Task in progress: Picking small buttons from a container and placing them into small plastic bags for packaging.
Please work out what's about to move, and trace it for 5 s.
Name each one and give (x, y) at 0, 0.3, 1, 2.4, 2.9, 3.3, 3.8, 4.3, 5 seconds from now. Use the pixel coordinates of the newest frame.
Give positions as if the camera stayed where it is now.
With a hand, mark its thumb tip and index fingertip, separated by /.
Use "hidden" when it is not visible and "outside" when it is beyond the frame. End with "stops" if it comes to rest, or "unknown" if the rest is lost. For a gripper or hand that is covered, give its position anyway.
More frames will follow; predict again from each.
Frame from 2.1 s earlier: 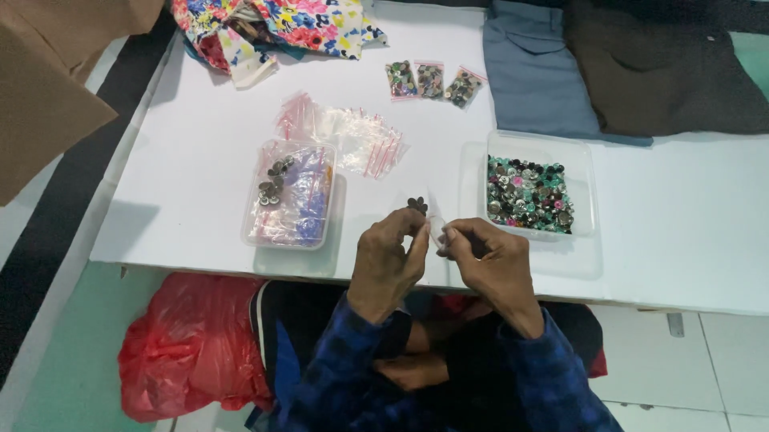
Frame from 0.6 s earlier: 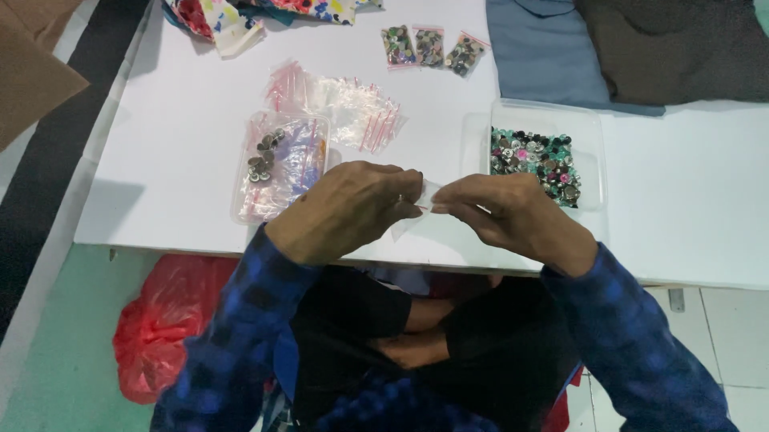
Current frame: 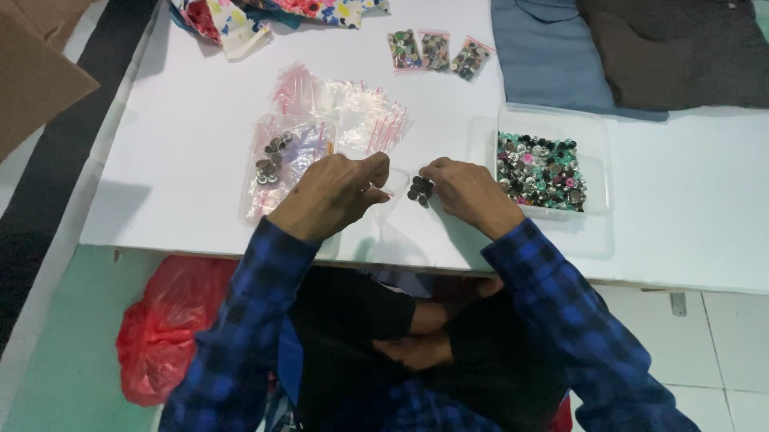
small clear zip bag: (388, 192) (390, 192) (400, 189) (393, 187) (384, 179) (388, 179) (397, 187) (386, 172) (388, 177)
small dark button: (424, 184) (422, 185) (411, 166) (389, 196) (378, 195) (382, 195) hidden hidden hidden
small dark button: hidden hidden hidden (423, 199) (423, 199) (423, 197) (405, 162) hidden hidden
small dark button: hidden hidden hidden (412, 193) (412, 193) (412, 193) (412, 193) (412, 193) (416, 154)
left hand: (380, 198)/(378, 180) (383, 196)/(380, 181) (396, 189)/(394, 173) (395, 184)/(389, 167) (378, 179)/(374, 165) (382, 181)/(380, 165) (396, 183)/(393, 165) (381, 177)/(382, 159) (386, 178)/(385, 161)
right hand: (437, 191)/(423, 180) (439, 185)/(426, 183) (419, 168)/(411, 155) (417, 164)/(403, 154) (427, 204)/(428, 189) (429, 199)/(427, 194) (411, 164)/(405, 153) (423, 191)/(419, 176) (422, 158)/(416, 150)

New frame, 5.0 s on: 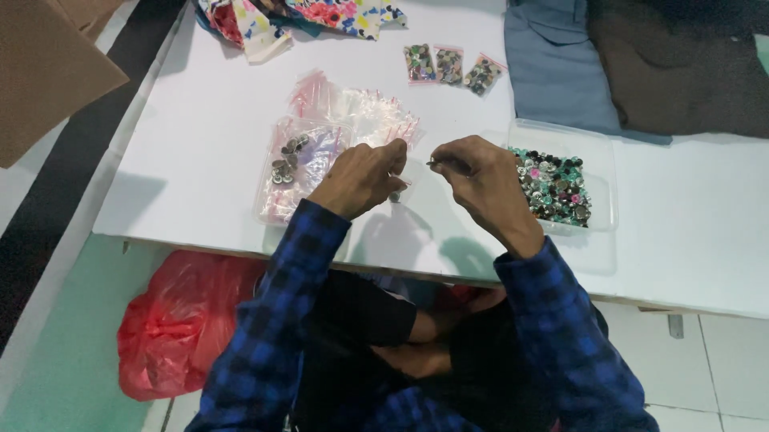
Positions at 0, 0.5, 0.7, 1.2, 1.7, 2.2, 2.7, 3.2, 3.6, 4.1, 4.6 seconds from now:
small clear zip bag: (401, 184) (414, 186) (427, 188) (426, 201) (416, 209) (422, 219) (429, 185) (335, 189) (295, 181) (300, 175) (303, 174)
left hand: (399, 184)/(399, 168) (410, 187)/(407, 170) (422, 190)/(412, 177) (430, 193)/(419, 170) (422, 201)/(419, 189) (423, 207)/(419, 205) (414, 218)/(402, 209) (311, 175)/(297, 156) (294, 180)/(275, 153) (292, 181)/(289, 155) (290, 181)/(282, 155)
right hand: (437, 167)/(432, 159) (428, 173)/(432, 147) (431, 196)/(438, 149) (438, 201)/(425, 163) (428, 201)/(422, 192) (440, 202)/(435, 202) (439, 183)/(432, 182) (358, 198)/(357, 148) (316, 210)/(315, 188) (309, 191)/(317, 152) (320, 186)/(314, 142)

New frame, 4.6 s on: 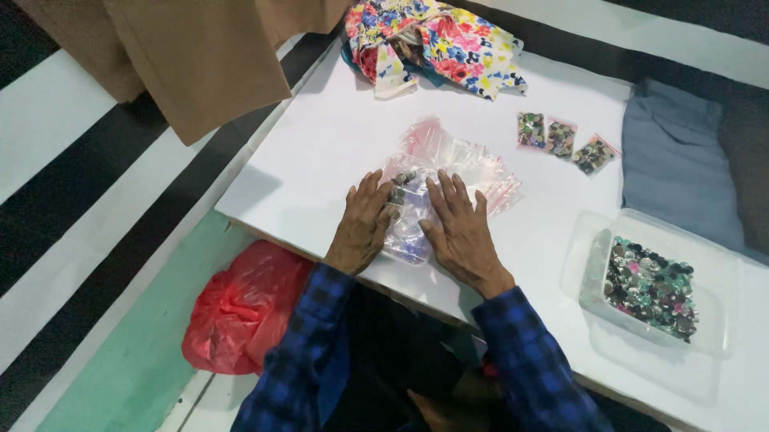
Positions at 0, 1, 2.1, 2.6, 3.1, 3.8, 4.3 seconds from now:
small clear zip bag: (406, 206) (405, 214) (404, 222) stops
left hand: (393, 210)/(391, 185) (391, 205)/(392, 179) (439, 214)/(439, 191) (636, 283)/(652, 281) (611, 251)/(613, 256) (634, 257)/(647, 250) (601, 283)/(607, 282)
right hand: (420, 222)/(426, 182) (399, 248)/(417, 201) (495, 243)/(515, 212) (689, 291)/(670, 280) (657, 270)/(647, 257) (669, 264)/(656, 253) (668, 276)/(649, 269)

